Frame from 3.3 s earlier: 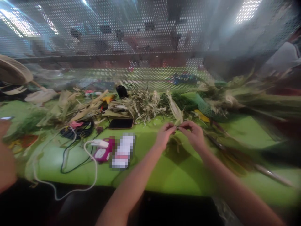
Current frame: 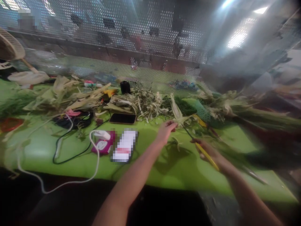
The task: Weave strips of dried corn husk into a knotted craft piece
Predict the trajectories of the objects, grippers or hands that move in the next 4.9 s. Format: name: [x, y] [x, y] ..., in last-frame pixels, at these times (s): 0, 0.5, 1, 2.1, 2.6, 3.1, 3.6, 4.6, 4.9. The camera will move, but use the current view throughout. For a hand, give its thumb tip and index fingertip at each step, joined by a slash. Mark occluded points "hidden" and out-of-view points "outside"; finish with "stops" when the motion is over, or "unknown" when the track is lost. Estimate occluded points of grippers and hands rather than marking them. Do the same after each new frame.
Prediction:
knotted corn husk piece: [178, 124] [181, 126] [181, 126] [185, 129] [179, 125] [180, 126] [179, 125] [181, 128] [182, 130]
yellow-handled scissors: [196, 143] [193, 140] [193, 140] [195, 128] [197, 139] [193, 139] [202, 143] [215, 148] [215, 148]
left hand: [178, 123]/[177, 126] [182, 127]/[180, 129] [181, 127]/[180, 130] [183, 132]/[183, 132] [179, 125]/[179, 126] [180, 127]/[180, 128] [179, 126]/[179, 128] [181, 130]/[180, 131] [183, 131]/[180, 132]
right hand: [198, 155]/[191, 141] [196, 147]/[188, 139] [193, 146]/[187, 141] [187, 129]/[192, 123] [193, 145]/[190, 136] [189, 143]/[187, 139] [199, 146]/[199, 143] [184, 130]/[181, 129] [186, 131]/[184, 132]

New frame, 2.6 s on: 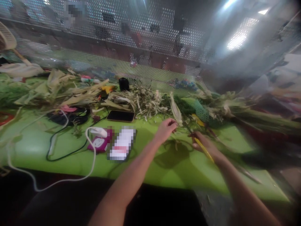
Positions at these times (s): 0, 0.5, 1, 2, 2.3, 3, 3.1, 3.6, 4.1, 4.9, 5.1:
knotted corn husk piece: [177, 124] [179, 125] [178, 124] [180, 127] [180, 129] [185, 127] [185, 128] [181, 129] stops
yellow-handled scissors: [195, 139] [192, 139] [200, 142] [215, 147] stops
small folded corn husk strip: [175, 143] [175, 143] [175, 143] [175, 143] [175, 143] [178, 139] [177, 134] hidden hidden hidden hidden
left hand: [178, 124]/[177, 125] [179, 126]/[178, 127] [178, 126]/[178, 127] [180, 129]/[178, 130] [181, 131]/[178, 132] [176, 141]/[177, 138] [177, 138]/[178, 134] [184, 134]/[181, 131] [183, 134]/[179, 130] [183, 131]/[182, 130] [183, 131]/[182, 131]
right hand: [191, 144]/[189, 136] [187, 142]/[186, 139] [197, 145]/[197, 142] [183, 129]/[180, 129] [185, 130]/[183, 131] [189, 129]/[187, 130] [188, 129]/[187, 130] [185, 131]/[184, 132] stops

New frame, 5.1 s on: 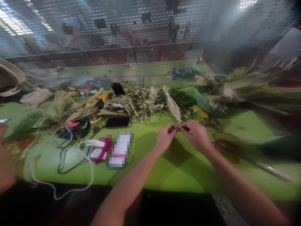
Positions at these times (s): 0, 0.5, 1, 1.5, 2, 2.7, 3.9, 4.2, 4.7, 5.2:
knotted corn husk piece: [178, 126] [178, 126] [179, 126] [179, 126] [178, 127] [176, 128] [168, 123] [168, 123] [172, 125] [182, 129]
left hand: [179, 129]/[179, 128] [178, 128]/[179, 129] [179, 129]/[180, 130] [179, 129]/[180, 131] [178, 129]/[179, 131] [179, 130]/[178, 129] [169, 123]/[169, 123] [168, 122]/[168, 122] [174, 125]/[174, 124] [185, 136]/[184, 136]
right hand: [182, 128]/[182, 131] [182, 129]/[182, 132] [181, 127]/[180, 126] [182, 127]/[182, 128] [182, 128]/[181, 129] [181, 128]/[180, 129] [199, 121]/[196, 121] [200, 127]/[198, 122] [197, 119]/[198, 111] [190, 122]/[192, 113]

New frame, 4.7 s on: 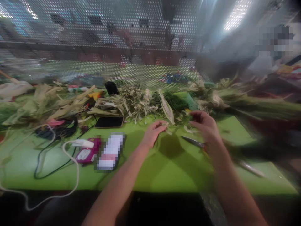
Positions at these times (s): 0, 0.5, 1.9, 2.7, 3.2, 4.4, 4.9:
knotted corn husk piece: [166, 126] [176, 130] [169, 130] [168, 130] [166, 131] [167, 131] [171, 133]
left hand: [168, 127]/[168, 125] [178, 137]/[177, 137] [170, 130]/[169, 130] [170, 130]/[168, 130] [170, 132]/[167, 133] [170, 133]/[166, 131] [172, 134]/[169, 133]
right hand: [189, 122]/[190, 114] [183, 124]/[185, 116] [190, 119]/[192, 113] [172, 134]/[168, 128] [173, 132]/[170, 133] [172, 133]/[170, 134] [172, 131]/[173, 132]

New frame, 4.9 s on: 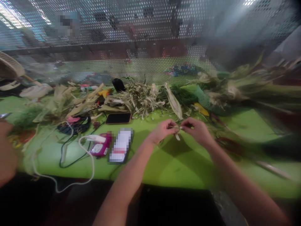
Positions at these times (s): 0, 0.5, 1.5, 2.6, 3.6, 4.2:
left hand: [180, 130]/[177, 128] [176, 126]/[174, 124] [177, 125]/[175, 125] [173, 124]/[176, 122] [176, 129]/[177, 128] [178, 130]/[178, 128]

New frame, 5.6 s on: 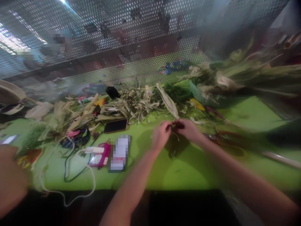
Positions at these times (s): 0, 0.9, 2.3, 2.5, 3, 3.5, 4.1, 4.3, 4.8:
left hand: [170, 127]/[173, 126] [170, 128]/[171, 128] [170, 124]/[168, 126] [171, 125]/[169, 125] [176, 129]/[173, 127] [174, 126]/[172, 125] [174, 128]/[174, 126] stops
right hand: [175, 130]/[171, 125] [179, 127]/[176, 127] [179, 124]/[180, 123] [177, 124]/[178, 123] [175, 125]/[176, 125] [174, 128]/[174, 125] [176, 127]/[176, 128] stops

